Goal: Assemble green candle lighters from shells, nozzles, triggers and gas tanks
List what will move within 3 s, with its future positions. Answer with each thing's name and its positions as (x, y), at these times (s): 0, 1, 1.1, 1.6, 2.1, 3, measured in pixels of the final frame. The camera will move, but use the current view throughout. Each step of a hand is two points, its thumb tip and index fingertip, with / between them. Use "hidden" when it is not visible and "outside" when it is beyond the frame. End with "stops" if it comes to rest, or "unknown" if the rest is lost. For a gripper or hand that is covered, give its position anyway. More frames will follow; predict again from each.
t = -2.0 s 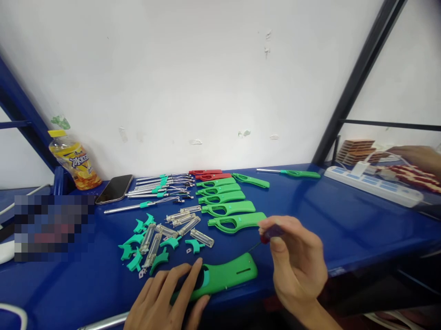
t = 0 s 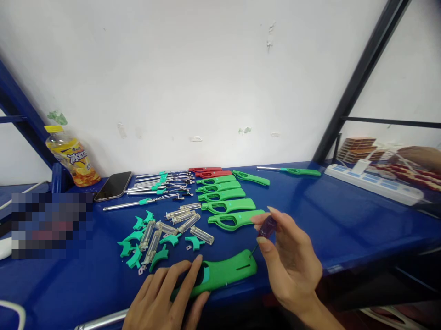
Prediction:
small dark-handled screwdriver: (265, 230) (260, 233) (258, 233) (261, 233) (277, 252) (270, 248)
right hand: (260, 238)/(274, 213) (257, 242)/(265, 222) (253, 244)/(261, 225) (254, 242)/(267, 223) (259, 239)/(252, 226) (251, 245)/(253, 253)

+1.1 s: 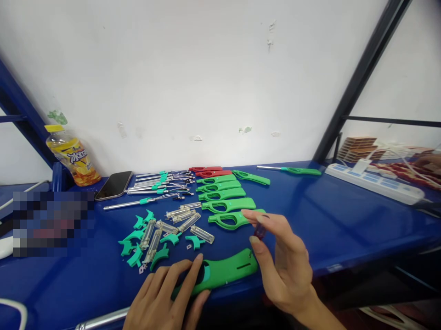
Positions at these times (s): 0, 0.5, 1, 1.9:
small dark-handled screwdriver: (259, 232) (262, 232) (278, 251) (271, 247)
right hand: (253, 243)/(262, 224) (255, 241)/(268, 222) (259, 238)/(252, 225) (252, 244)/(253, 252)

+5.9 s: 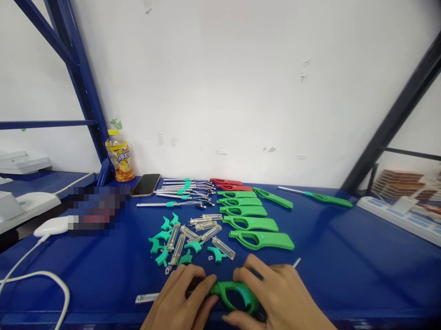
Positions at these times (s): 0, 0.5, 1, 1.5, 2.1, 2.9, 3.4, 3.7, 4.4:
green lighter shell base half: (248, 302) (248, 300) (256, 294) (261, 295) (261, 296) (259, 296) (264, 296) stops
green lighter shell cover half: (248, 294) (250, 292) (302, 270) (326, 274) (332, 269) stops
metal lighter nozzle with wires: (153, 297) (186, 293) (189, 292) (163, 297) (170, 294) (179, 289) stops
small dark-handled screwdriver: (286, 273) (267, 301) (320, 289) (338, 285) (305, 296) (304, 299) (308, 302) (307, 302) (315, 308)
clear gas tank: hidden hidden (272, 286) (272, 286) (272, 286) (272, 285) (268, 278) stops
teal lighter trigger: hidden hidden (243, 292) (243, 292) (244, 292) (208, 262) (205, 261) stops
left hand: (208, 293)/(216, 276) (207, 292)/(216, 277) (206, 291)/(216, 273) (224, 282)/(233, 287) (220, 276)/(230, 290) (196, 251)/(203, 261) (243, 272)/(255, 283) (233, 279)/(255, 281) (244, 268)/(255, 279)
right hand: (220, 312)/(235, 283) (227, 299)/(242, 289) (281, 280)/(282, 260) (307, 268)/(293, 260) (271, 286)/(266, 283) (273, 286)/(267, 283) (277, 283)/(270, 275) stops

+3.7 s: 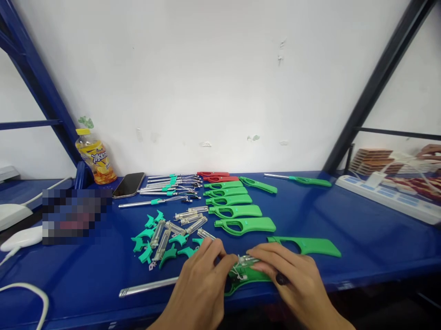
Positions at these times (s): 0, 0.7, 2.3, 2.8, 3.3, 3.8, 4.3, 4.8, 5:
metal lighter nozzle with wires: (162, 283) (162, 283) (195, 274) (190, 264) (176, 234) (152, 198) (152, 205) (154, 206) (159, 205)
clear gas tank: (249, 260) (246, 259) (234, 253) stops
left hand: (216, 266)/(237, 266) (224, 255)/(234, 264) (183, 273)/(201, 275) (163, 280)/(207, 262) (162, 241)/(190, 231) (162, 197)/(162, 193) (160, 212)/(160, 205) (163, 210)/(162, 203) (171, 206)/(176, 206)
right hand: (256, 263)/(249, 256) (254, 265)/(248, 256) (251, 283)/(248, 271) (250, 281)/(248, 270) stops

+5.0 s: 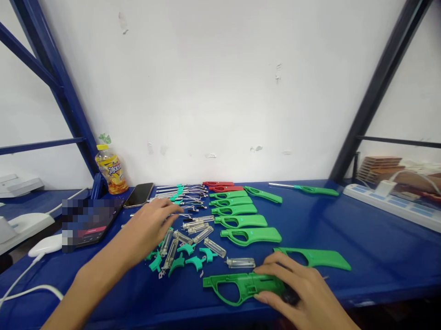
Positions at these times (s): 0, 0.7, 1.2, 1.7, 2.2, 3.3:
green lighter shell base half: (248, 287) (292, 278) (283, 274) (283, 274) (283, 277) (281, 215)
green lighter shell cover half: (315, 257) (315, 257) (312, 255) (323, 253) (284, 271) (281, 211)
small dark-handled screwdriver: (291, 296) (342, 294) (370, 280) (405, 285) (347, 292) (311, 222)
clear gas tank: (240, 263) (236, 262) (223, 261) stops
left hand: (180, 216)/(184, 215) (226, 280)/(237, 266) (199, 277)/(220, 265) (202, 278)/(221, 264) (203, 281)/(221, 266) (197, 280)/(219, 266)
right hand: (255, 291)/(254, 279) (304, 283)/(297, 271) (332, 266)/(321, 246) (353, 271)/(338, 252) (309, 281)/(299, 266) (292, 220)/(292, 216)

